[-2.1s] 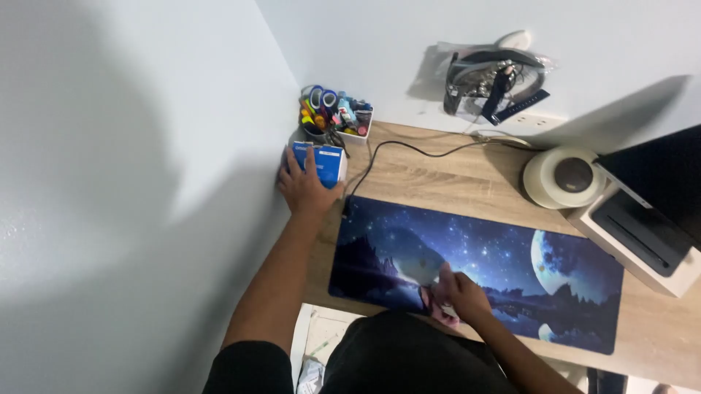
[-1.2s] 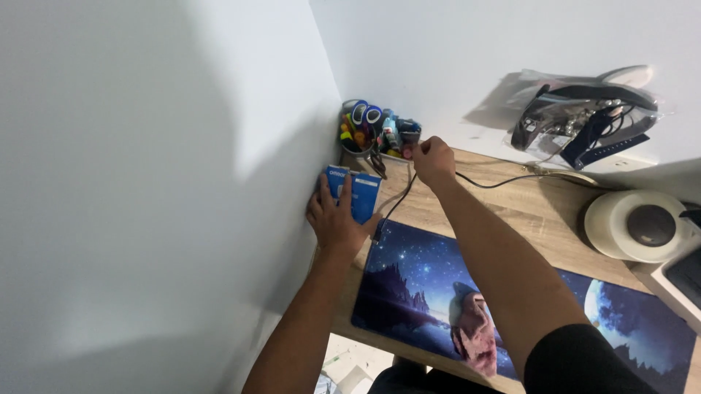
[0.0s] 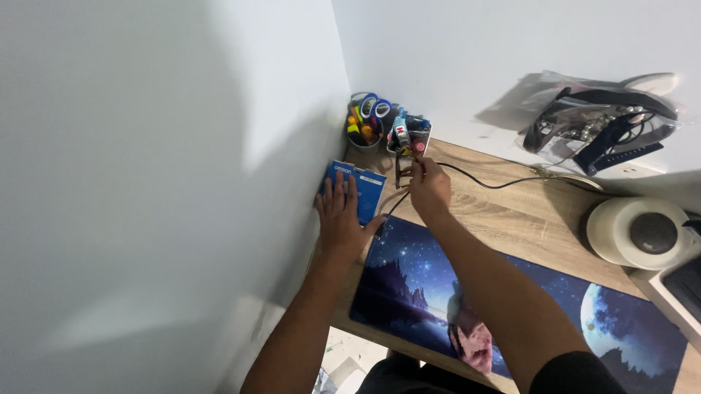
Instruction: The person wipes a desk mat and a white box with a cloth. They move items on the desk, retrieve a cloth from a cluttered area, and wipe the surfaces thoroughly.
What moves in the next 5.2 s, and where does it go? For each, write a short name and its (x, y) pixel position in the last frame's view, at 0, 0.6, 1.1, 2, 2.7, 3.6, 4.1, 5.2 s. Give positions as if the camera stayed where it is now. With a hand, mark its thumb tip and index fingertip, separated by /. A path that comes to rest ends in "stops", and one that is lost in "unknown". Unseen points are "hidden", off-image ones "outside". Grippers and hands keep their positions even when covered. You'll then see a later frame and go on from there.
pink cloth: (471, 337) (471, 337) (476, 312) (532, 357) outside hidden hidden hidden
left hand: (385, 217)/(352, 176) (383, 214)/(353, 173) (385, 207)/(354, 168) outside outside outside outside outside
right hand: (414, 165)/(415, 163) (420, 182)/(422, 179) (448, 330)/(449, 308) (532, 355)/(512, 345) outside outside outside outside

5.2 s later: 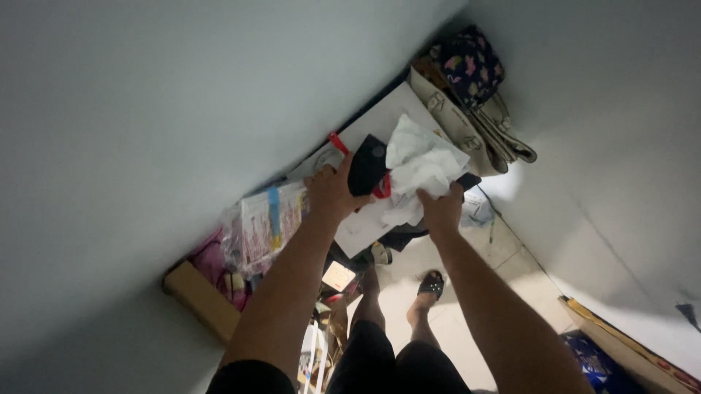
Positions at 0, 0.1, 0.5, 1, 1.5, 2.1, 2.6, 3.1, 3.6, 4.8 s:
black power bank with red strap: (367, 165) (369, 166) (357, 162) (354, 173) (351, 166) (345, 179) stops
crumpled white tissue: (422, 164) (423, 164) (387, 154) (406, 159) (399, 147) (387, 136) (388, 136) (387, 136) (391, 137) (395, 133)
white paper slip with banknotes: hidden hidden (436, 156) (415, 188) (448, 160) (439, 160) (437, 154) (432, 153) (432, 144) (446, 199)
left hand: (374, 199)/(349, 150) (377, 203)/(350, 152) (373, 189)/(349, 153) (361, 203)/(335, 162) (396, 196)/(384, 161) (403, 178)/(391, 167) (406, 184)/(392, 164) (403, 186)/(392, 178) (410, 188)/(397, 165) (402, 152)/(387, 130)
right hand: (418, 189)/(454, 183) (418, 190)/(452, 183) (397, 195)/(409, 183) (421, 203)/(433, 195) (424, 193)/(428, 185) (438, 170)/(476, 168) (419, 165)/(452, 156) (422, 167)/(448, 160) (433, 142)/(445, 148) (468, 186)/(477, 185)

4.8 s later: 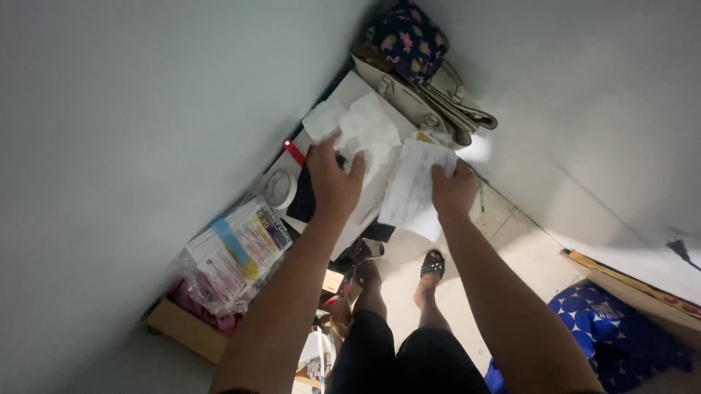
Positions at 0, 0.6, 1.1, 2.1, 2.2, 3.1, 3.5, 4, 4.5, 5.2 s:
white paper slip with banknotes: (417, 186) (435, 318) outside outside outside outside outside outside outside outside
left hand: (359, 150)/(339, 130) (414, 273)/(392, 261) outside/(477, 388) outside outside outside outside outside outside outside
right hand: (437, 168)/(448, 165) (452, 290)/(452, 279) outside outside outside outside outside outside outside outside

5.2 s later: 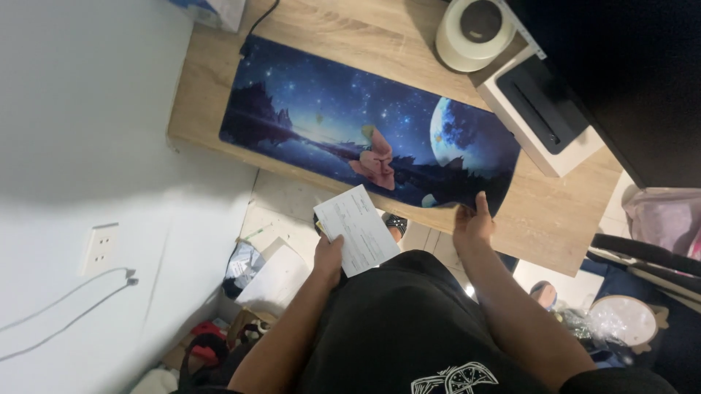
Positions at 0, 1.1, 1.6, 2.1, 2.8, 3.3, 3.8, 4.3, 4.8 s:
white paper slip with banknotes: (355, 230) (407, 200) hidden hidden hidden hidden hidden hidden hidden
left hand: (346, 231)/(333, 228) (395, 187)/(387, 185) (388, 203)/(388, 205) (399, 186)/(403, 192) (390, 217)/(389, 220) (328, 277)/(325, 279) (340, 331)/(332, 330) outside outside
right hand: (480, 191)/(481, 207) (443, 188)/(437, 192) (438, 207)/(426, 211) (444, 203)/(435, 205) (433, 229)/(431, 237) (397, 219)/(398, 188) (409, 206)/(417, 184) (364, 264)/(372, 252) (279, 323)/(280, 313)

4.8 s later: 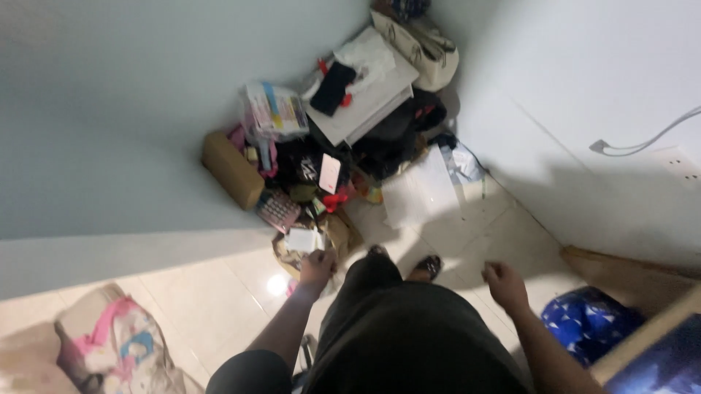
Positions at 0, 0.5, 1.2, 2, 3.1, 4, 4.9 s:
black power bank with red strap: (333, 88) (333, 88) (339, 73) (312, 63) (533, 324) outside outside
left hand: (331, 253)/(331, 260) (345, 205)/(340, 204) (348, 88)/(327, 64) (324, 81)/(300, 55) (553, 308)/(557, 330) outside outside
right hand: (489, 268)/(488, 264) (451, 226)/(450, 224) (460, 264)/(475, 271) (439, 253)/(438, 254) outside outside outside

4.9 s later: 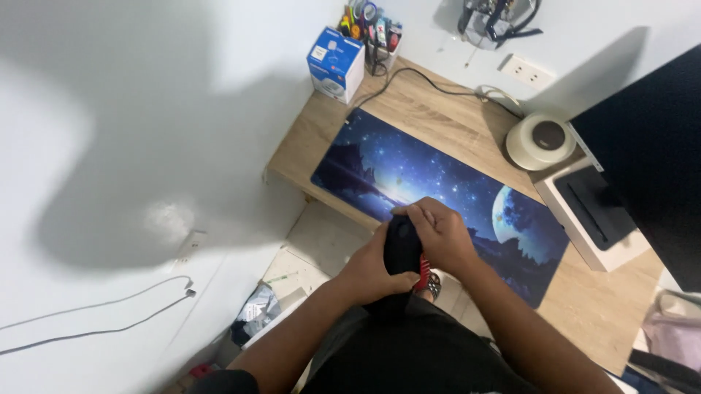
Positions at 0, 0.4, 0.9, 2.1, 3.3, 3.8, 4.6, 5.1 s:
pink cloth: (453, 240) (463, 244) (463, 204) (475, 195) (412, 207) (412, 253) (529, 210) (595, 247)
black power bank with red strap: (401, 258) (424, 258) (404, 244) (414, 248) (403, 271) (406, 235) (484, 228) (546, 233)
left hand: (422, 279)/(391, 218) (422, 294)/(416, 224) (402, 276)/(397, 204) (412, 281)/(415, 204) (384, 217)/(416, 224) (386, 205)/(426, 217) (481, 172)/(519, 194) (550, 206)/(538, 190)
right hand: (408, 203)/(397, 212) (404, 196)/(397, 212) (488, 179)/(461, 193) (491, 198)/(477, 170) (425, 214)/(423, 192) (423, 265)/(418, 240) (519, 216)/(524, 179) (571, 248)/(578, 241)

